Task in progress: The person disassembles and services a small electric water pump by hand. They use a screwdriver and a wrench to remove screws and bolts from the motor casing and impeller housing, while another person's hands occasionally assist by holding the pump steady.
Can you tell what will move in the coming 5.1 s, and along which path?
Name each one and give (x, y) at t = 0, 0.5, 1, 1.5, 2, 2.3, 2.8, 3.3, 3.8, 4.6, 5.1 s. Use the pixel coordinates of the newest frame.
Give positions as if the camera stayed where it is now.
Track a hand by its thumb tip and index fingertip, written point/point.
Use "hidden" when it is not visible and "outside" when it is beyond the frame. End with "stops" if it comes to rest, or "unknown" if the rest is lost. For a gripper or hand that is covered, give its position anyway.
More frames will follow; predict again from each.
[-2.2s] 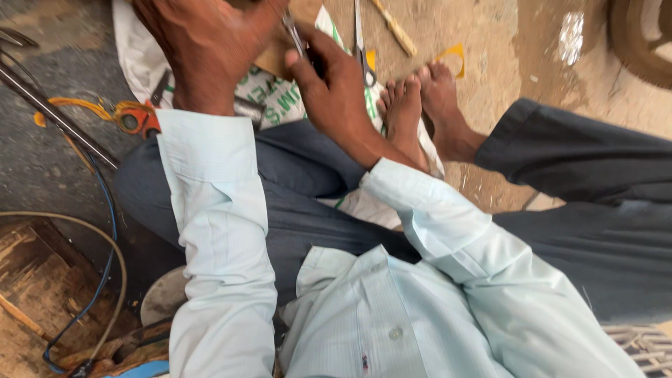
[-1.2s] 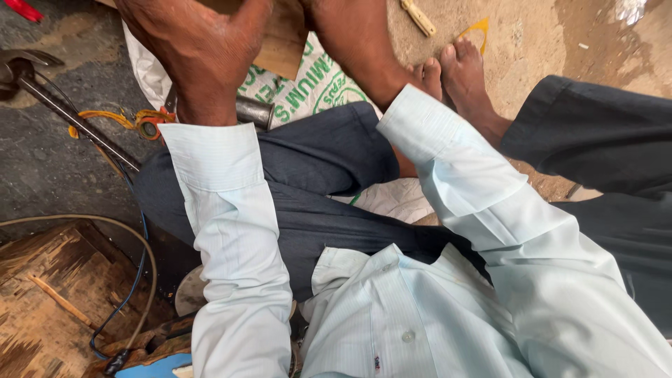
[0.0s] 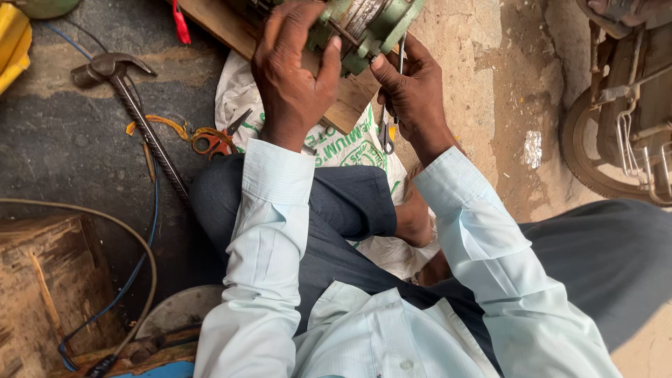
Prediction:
left hand: (336, 32)/outside (367, 82)/(376, 70) (363, 98)/(385, 83) (358, 90)/(380, 74) (352, 88)/(386, 72) (361, 81)/(379, 70) (374, 78)/(382, 70) (392, 91)/(385, 68) (392, 86)/(388, 64) (382, 79)/(386, 60) (394, 83)/(387, 64)
right hand: (370, 62)/(385, 28) (374, 74)/(377, 45) (375, 79)/(380, 41) (365, 80)/(369, 49) (370, 79)/(378, 40) (369, 73)/(369, 46) (372, 70)/(375, 31) stops

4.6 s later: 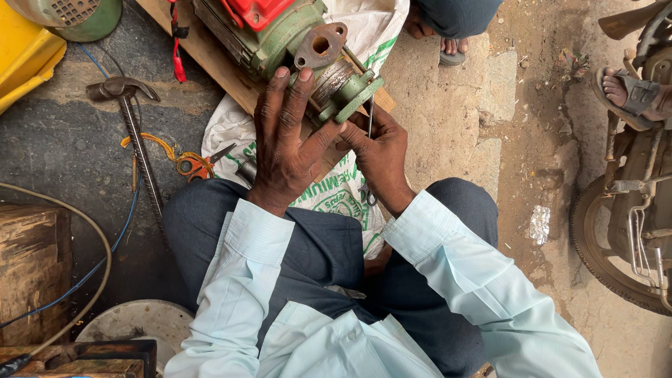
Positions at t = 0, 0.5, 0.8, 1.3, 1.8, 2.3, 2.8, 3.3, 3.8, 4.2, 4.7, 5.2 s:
small steel wrench: (371, 120) (371, 120) (369, 119) (370, 118) (369, 118) (369, 119) (369, 120) (370, 119) (369, 120) (374, 123) (372, 118) (399, 96)
left hand: (343, 132)/(345, 116) (352, 137)/(344, 118) (352, 140)/(345, 118) (350, 135)/(341, 120) (348, 135)/(338, 119) (351, 135)/(332, 119) (348, 137)/(331, 121) (333, 118)/(333, 110) (336, 121)/(335, 120) (349, 133)/(342, 123) (341, 124)/(267, 79) (342, 110)/(263, 52)
right hand: (340, 125)/(351, 98) (340, 126)/(354, 97) (338, 125)/(351, 97) (340, 124)/(353, 95) (339, 123)/(350, 97) (338, 122)/(350, 96) (338, 123)/(352, 95) (338, 124)/(350, 99) (339, 126)/(351, 99) (342, 127)/(351, 106) (342, 117)/(350, 109) (378, 96)/(379, 95)

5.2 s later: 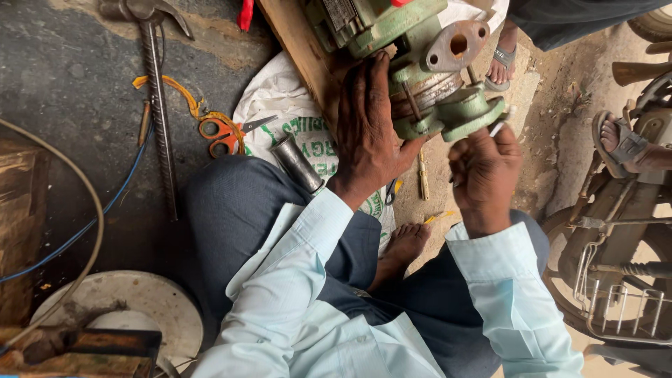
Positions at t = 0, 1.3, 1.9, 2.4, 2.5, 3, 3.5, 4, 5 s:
left hand: (433, 132)/(383, 52) (426, 132)/(383, 58) (418, 132)/(377, 60) stops
right hand: (471, 123)/(470, 121) (469, 103)/(469, 108) (469, 109)/(474, 107) (479, 108)/(484, 110) (479, 106)/(483, 106) (474, 93)/(464, 106) (476, 86)/(471, 97) (476, 101)/(480, 102) (478, 100)/(468, 109)

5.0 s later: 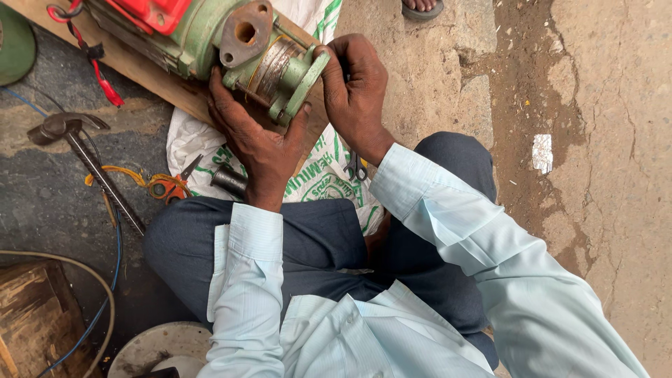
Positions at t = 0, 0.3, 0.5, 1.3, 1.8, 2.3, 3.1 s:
right hand: (323, 49)/(328, 60) (329, 59)/(328, 62) (329, 51)/(330, 60) (322, 52)/(325, 62) (321, 58)/(327, 66) (323, 62)/(327, 66) (319, 69)/(325, 73)

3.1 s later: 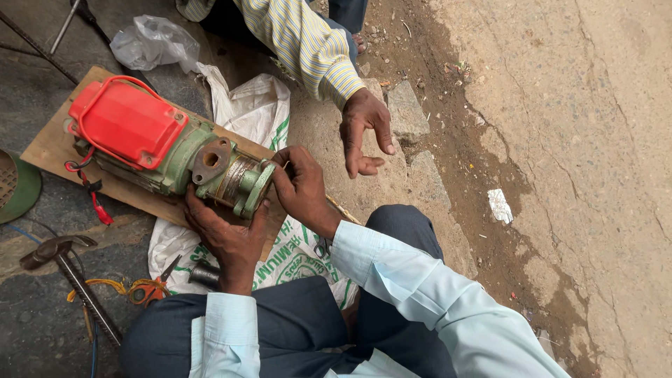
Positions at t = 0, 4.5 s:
left hand: (268, 203)/(189, 188) (276, 189)/(203, 174)

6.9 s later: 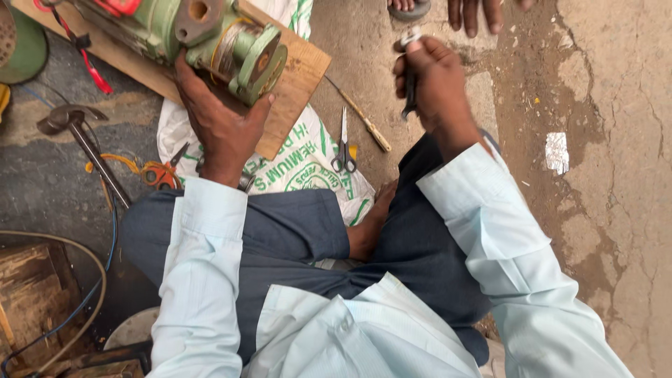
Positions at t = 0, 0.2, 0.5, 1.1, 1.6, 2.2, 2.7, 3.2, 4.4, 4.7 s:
small steel wrench: (410, 76) (373, 86) (352, 104) (296, 139) (326, 74) (314, 84) (317, 83) (317, 80) (269, 118) (258, 120)
left hand: (271, 98)/(183, 55) (271, 104)/(191, 50) (273, 101)/(197, 49) (281, 96)/(208, 38) (277, 97)/(203, 39) (279, 101)/(285, 100) (282, 101)/(276, 89) (281, 99)/(271, 85) (265, 131)/(266, 122) (252, 132)/(250, 123)
right hand: (416, 42)/(400, 50) (378, 73)/(368, 82) (347, 109)/(352, 108) (292, 121)/(287, 127) (297, 65)/(309, 45) (285, 88)/(302, 47) (289, 89)/(306, 47) (293, 88)/(308, 46) (302, 77)/(304, 50) (284, 120)/(295, 55)

